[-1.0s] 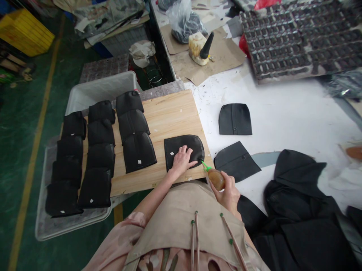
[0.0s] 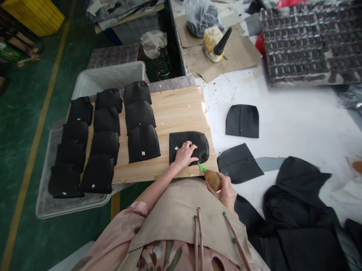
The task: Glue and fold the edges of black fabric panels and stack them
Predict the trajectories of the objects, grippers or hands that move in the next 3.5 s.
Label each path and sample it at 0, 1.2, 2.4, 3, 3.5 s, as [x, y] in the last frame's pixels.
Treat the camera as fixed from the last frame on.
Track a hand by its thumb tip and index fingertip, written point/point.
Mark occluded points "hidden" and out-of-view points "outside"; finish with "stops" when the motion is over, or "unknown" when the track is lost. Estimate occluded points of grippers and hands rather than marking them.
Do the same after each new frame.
glue bottle with green nozzle: [212, 179] [203, 177] [188, 173] stops
left hand: [198, 159]/[196, 149] [173, 157]/[169, 156] [172, 156]/[170, 159] stops
right hand: [213, 181]/[219, 173] [201, 179]/[206, 170] [186, 176]/[189, 165] stops

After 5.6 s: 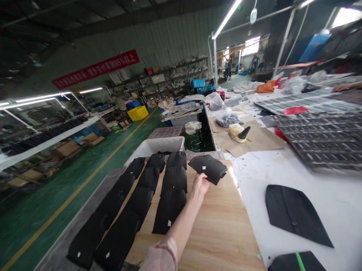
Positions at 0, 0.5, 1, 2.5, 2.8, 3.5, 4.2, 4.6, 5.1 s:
glue bottle with green nozzle: hidden hidden [263, 255] [221, 215] stops
black fabric panel with white sticker: [208, 167] [212, 193] [173, 220] [26, 248] [33, 248] [48, 235] [56, 233] [57, 229] [66, 223]
black fabric panel with center seam: [170, 211] [170, 211] [170, 211] [170, 211] [167, 210] [163, 220] [160, 232] [161, 225] [160, 223]
left hand: [207, 175]/[206, 168] [209, 203]/[207, 192] [166, 241]/[164, 219] [25, 264]/[14, 249] [33, 262]/[25, 245] [45, 249]/[41, 235] [53, 246]/[51, 233] [52, 244]/[48, 231] [62, 238]/[60, 226]

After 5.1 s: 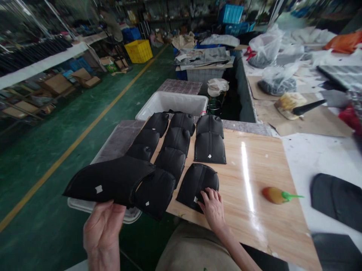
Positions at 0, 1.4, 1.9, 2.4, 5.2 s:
black fabric panel with white sticker: [110, 181] hidden hidden hidden [142, 193]
black fabric panel with center seam: [198, 187] [199, 189] [199, 189] [199, 187] [214, 178]
right hand: [202, 200]/[201, 192] [214, 160]/[213, 162] [214, 160]/[212, 163] [216, 165]/[215, 164] [222, 176]/[220, 168]

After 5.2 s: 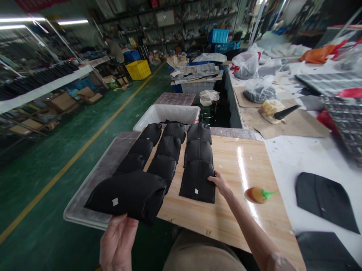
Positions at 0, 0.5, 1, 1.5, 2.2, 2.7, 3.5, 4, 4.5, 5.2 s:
black fabric panel with white sticker: [129, 196] [128, 195] [131, 193] [132, 193] [161, 191] [190, 208] [193, 215] [191, 216] [190, 219] [187, 220]
left hand: [124, 208]/[123, 202] [126, 209]/[121, 196] [129, 209]/[121, 193] [128, 209]/[126, 196] [156, 205]/[150, 190] [182, 229]/[177, 204] [186, 241]/[183, 221] [186, 243]/[182, 223] [183, 245]/[180, 225] [175, 240]/[173, 227]
right hand: [208, 178]/[207, 172] [207, 179]/[209, 173] [207, 180]/[209, 174] [207, 183]/[210, 175] [206, 192]/[200, 195] [217, 182]/[205, 182] [199, 190]/[197, 183] [196, 195]/[195, 186] [197, 200]/[198, 192] [200, 207]/[197, 196]

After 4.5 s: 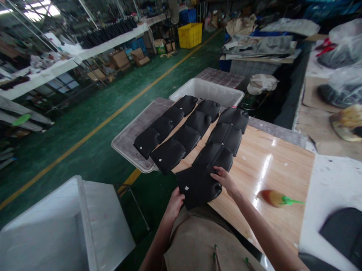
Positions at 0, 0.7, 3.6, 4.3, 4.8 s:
left hand: [186, 198]/[188, 185] [181, 192]/[182, 184] [197, 192]/[193, 195] [240, 229]/[238, 230] [240, 241]/[238, 241]
right hand: [211, 174]/[213, 169] [210, 181]/[210, 172] [278, 229]/[274, 230] [271, 212]/[288, 208] [287, 234]/[293, 232]

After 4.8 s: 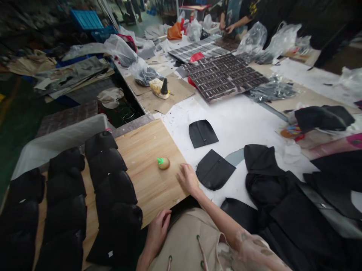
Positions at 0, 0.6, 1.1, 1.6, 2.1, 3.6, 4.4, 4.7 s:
glue bottle with green nozzle: [163, 163] [163, 163] [163, 163] [163, 163] [163, 163] [197, 173] [195, 161] [193, 160]
black fabric panel with center seam: [215, 170] [216, 169] [222, 176] [216, 184] [167, 195] [172, 177] stops
left hand: [170, 215]/[172, 214] [183, 204]/[186, 205] [222, 207]/[222, 194] [193, 180]/[201, 174] [162, 198]/[164, 192] [181, 170]/[176, 158] stops
right hand: [178, 173]/[180, 167] [215, 177]/[213, 179] [238, 177]/[234, 175] [239, 171]/[238, 173] [193, 170]/[195, 167] [193, 175]/[195, 170] [190, 165]/[197, 155] [188, 163]/[194, 153]

